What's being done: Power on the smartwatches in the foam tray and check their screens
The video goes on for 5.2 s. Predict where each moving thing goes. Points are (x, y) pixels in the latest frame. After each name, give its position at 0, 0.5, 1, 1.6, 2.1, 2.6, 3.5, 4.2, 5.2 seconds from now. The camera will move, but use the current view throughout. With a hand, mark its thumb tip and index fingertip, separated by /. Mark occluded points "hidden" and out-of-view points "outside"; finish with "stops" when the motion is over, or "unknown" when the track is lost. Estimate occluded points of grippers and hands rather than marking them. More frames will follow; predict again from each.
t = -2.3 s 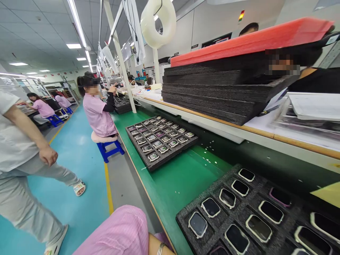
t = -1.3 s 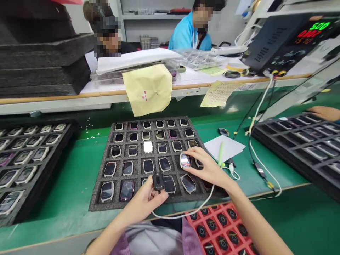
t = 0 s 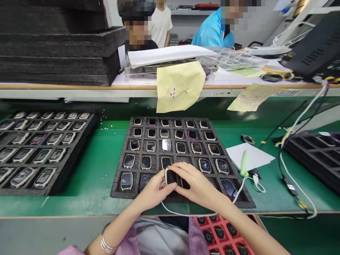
black charging dock with white cable: hidden hidden hidden (160, 177) hidden hidden hidden hidden (139, 171)
silver smartwatch: (171, 176) (171, 178) (172, 179) (188, 164) (187, 161) stops
silver smartwatch: (166, 163) (166, 163) (166, 163) (166, 163) (169, 170) (159, 181) (161, 180) (162, 180) hidden
left hand: (178, 183)/(177, 172) (178, 180)/(177, 176) (178, 182)/(179, 173) (168, 185)/(167, 176) unknown
right hand: (175, 182)/(167, 168) (172, 186)/(166, 169) (175, 186)/(169, 169) (179, 169)/(176, 159) (163, 181)/(165, 164) (159, 187)/(155, 172) (161, 188)/(155, 170) (162, 191)/(157, 169) (148, 166)/(148, 156)

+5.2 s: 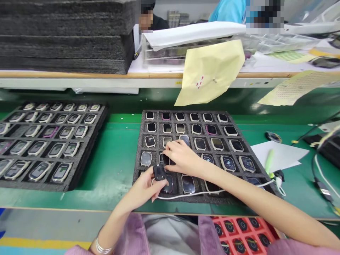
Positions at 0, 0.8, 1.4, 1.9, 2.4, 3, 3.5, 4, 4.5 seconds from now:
black charging dock with white cable: (159, 172) hidden hidden hidden (159, 184) (156, 183) hidden hidden hidden
silver smartwatch: (165, 159) (160, 176) (167, 175) (169, 175) (172, 157) stops
silver smartwatch: (146, 159) (146, 159) (146, 159) (146, 159) (146, 159) (160, 167) (158, 184) (160, 188) (162, 179)
left hand: (168, 180)/(166, 176) (167, 177)/(168, 173) (173, 176)/(174, 170) (176, 180)/(174, 171) (169, 194)/(167, 182) (167, 200)/(165, 181) (165, 186)/(165, 182) (165, 189)/(167, 182) (166, 182)/(167, 176)
right hand: (166, 166)/(165, 155) (163, 183)/(154, 168) (170, 185)/(161, 167) (172, 181)/(164, 165) (164, 163)/(161, 153) (161, 177)/(155, 163) (164, 192)/(154, 179) (164, 199)/(156, 179) (165, 187)/(159, 172)

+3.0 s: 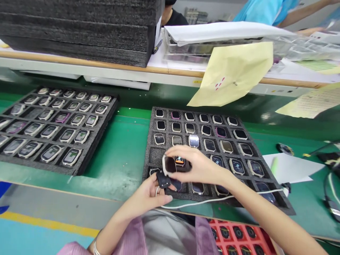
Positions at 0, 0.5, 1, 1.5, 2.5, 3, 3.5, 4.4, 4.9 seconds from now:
black charging dock with white cable: (163, 180) hidden hidden hidden (165, 192) hidden hidden (174, 201) (168, 177)
silver smartwatch: (169, 164) (165, 181) (167, 186) (168, 177) (159, 151) stops
silver smartwatch: (154, 172) (154, 172) (154, 172) (154, 172) (168, 168) (169, 191) (168, 192) (157, 171) (157, 171)
purple smartwatch: (179, 176) (179, 176) (179, 176) (179, 176) (179, 176) (179, 176) (179, 176) (176, 176) (190, 173)
left hand: (174, 198)/(172, 179) (173, 184)/(172, 180) (173, 186)/(173, 180) (173, 180)/(173, 175) (175, 208)/(171, 193) (179, 192)/(174, 189) (176, 192)/(174, 188) (183, 219)/(181, 203) (180, 195)/(175, 181)
right hand: (169, 175)/(164, 160) (170, 189)/(162, 175) (170, 196)/(165, 176) (172, 185)/(167, 169) (166, 181)/(161, 167) (171, 197)/(164, 184) (170, 198)/(166, 184) (176, 181)/(176, 171) (186, 181)/(184, 167)

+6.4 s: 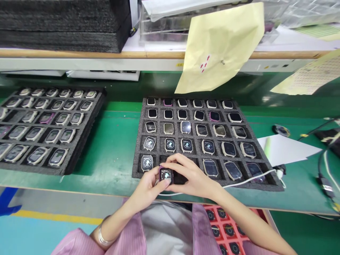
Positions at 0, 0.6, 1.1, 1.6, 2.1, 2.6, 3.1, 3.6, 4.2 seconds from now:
black charging dock with white cable: hidden hidden (175, 195) (179, 167) hidden hidden hidden (183, 168) (202, 168)
purple smartwatch: (166, 176) (166, 176) (168, 167) stops
silver smartwatch: hidden hidden (188, 167) (198, 165) (182, 171) (182, 173) (182, 173) (191, 173) (191, 173)
silver smartwatch: (210, 167) (210, 167) (210, 167) (210, 167) (210, 167) (210, 167) (210, 167) (213, 169) (217, 173)
left hand: (172, 178)/(173, 169) (172, 180)/(172, 170) (184, 214)/(185, 195) (192, 183)/(187, 170) (193, 175)/(191, 171) (193, 177)/(191, 174) (192, 177)/(190, 174) (195, 178)/(189, 167) (215, 187)/(209, 170)
right hand: (166, 185)/(160, 166) (166, 185)/(162, 168) (183, 174)/(179, 162) (196, 172)/(196, 159) (187, 176)/(183, 163) (185, 181)/(185, 164) (185, 181)/(184, 165) (201, 175)/(198, 160) (217, 180)/(213, 165)

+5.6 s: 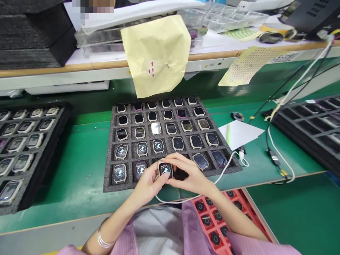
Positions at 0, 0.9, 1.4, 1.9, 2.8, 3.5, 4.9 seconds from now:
black charging dock with white cable: hidden hidden (168, 175) (183, 177) hidden hidden (184, 169)
silver smartwatch: (165, 171) (167, 171) (187, 169) (184, 167) stops
silver smartwatch: (200, 161) (200, 161) (206, 165) (213, 169) (179, 167) (179, 172) (204, 162)
left hand: (171, 171)/(172, 167) (173, 174)/(175, 167) (182, 185)/(174, 171) (198, 187)/(187, 176) (186, 170)/(182, 166) (187, 173)/(184, 170) (188, 170)/(189, 178)
right hand: (166, 178)/(161, 161) (168, 181)/(163, 163) (196, 175)/(186, 159) (209, 182)/(206, 164) (181, 175)/(173, 160) (178, 181)/(177, 164) (228, 168)/(220, 155)

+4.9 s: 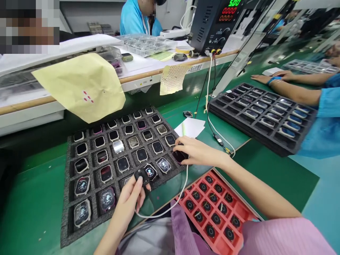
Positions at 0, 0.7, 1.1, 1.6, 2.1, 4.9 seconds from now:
black charging dock with white cable: (141, 177) hidden hidden hidden (150, 188) (192, 126)
purple smartwatch: (180, 156) (140, 177) (143, 180) (145, 182) (174, 152) (180, 146)
left hand: (143, 177)/(149, 184) (145, 178)/(146, 176) (144, 181)/(147, 175) (145, 182)/(149, 176) (153, 193)/(153, 187) unknown
right hand: (183, 160)/(175, 151) (143, 182)/(133, 174) (142, 188)/(134, 174) (141, 191)/(135, 174) (170, 163)/(166, 149) unknown

